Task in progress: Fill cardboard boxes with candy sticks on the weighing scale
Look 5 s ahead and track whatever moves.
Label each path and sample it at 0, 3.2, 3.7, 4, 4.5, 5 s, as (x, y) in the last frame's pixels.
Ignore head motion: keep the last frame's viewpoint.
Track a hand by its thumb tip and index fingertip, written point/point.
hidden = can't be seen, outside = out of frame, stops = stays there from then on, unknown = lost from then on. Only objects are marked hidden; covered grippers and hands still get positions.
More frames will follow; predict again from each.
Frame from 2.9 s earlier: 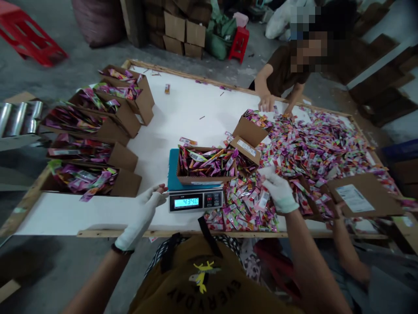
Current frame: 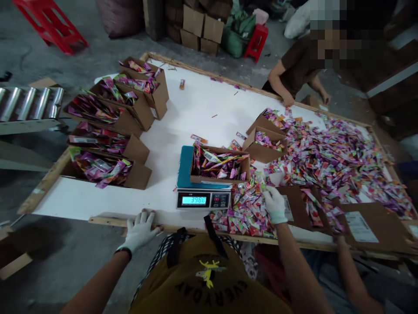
cardboard box of candy sticks: (266, 145) (217, 162) stops
right hand: (264, 188)/(260, 190) (226, 170)/(223, 161) (235, 204)/(239, 199) (252, 194)/(252, 193) (241, 165)/(229, 161) (264, 164)/(260, 158)

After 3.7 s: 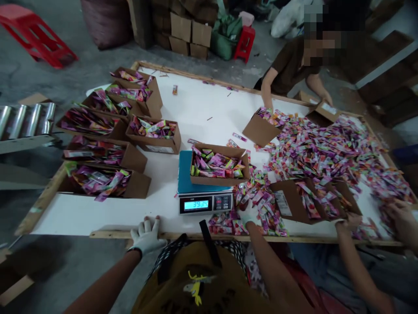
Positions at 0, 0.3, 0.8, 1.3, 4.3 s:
cardboard box of candy sticks: (263, 127) (263, 127) (263, 127) (263, 127) (254, 131)
right hand: (238, 205)/(241, 200) (254, 194)/(254, 193) (240, 165)/(228, 162) (263, 163)/(259, 157) (258, 151)/(256, 148)

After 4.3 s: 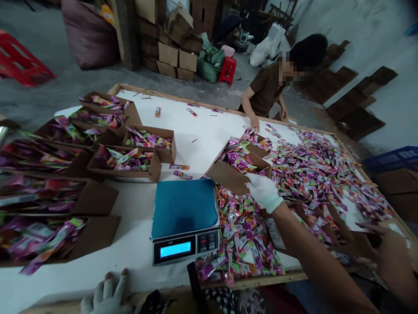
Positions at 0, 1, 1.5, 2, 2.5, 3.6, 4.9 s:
cardboard box of candy sticks: (238, 167) (206, 194) stops

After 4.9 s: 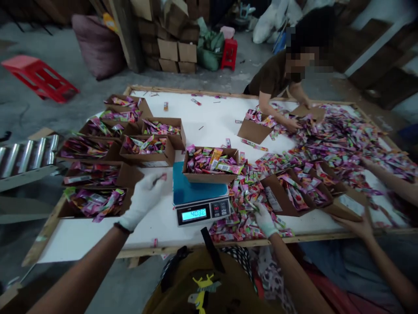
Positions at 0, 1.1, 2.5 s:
left hand: (166, 180)/(166, 176) (235, 183)/(232, 182) (246, 212)/(239, 213)
right hand: (254, 213)/(250, 206) (254, 239)/(251, 236) (259, 257)/(261, 261)

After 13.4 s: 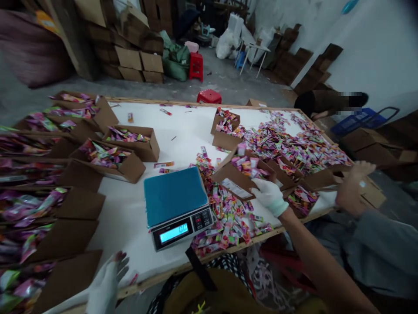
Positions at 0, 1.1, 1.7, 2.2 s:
cardboard box of candy sticks: (242, 174) (177, 193) (167, 193) (168, 194)
left hand: (114, 256)/(121, 255) (133, 246)/(135, 242) (137, 246)/(141, 240) (143, 252)/(145, 247)
right hand: (251, 188)/(249, 183) (225, 206)/(227, 201) (171, 192)/(178, 177) (186, 181)/(185, 178)

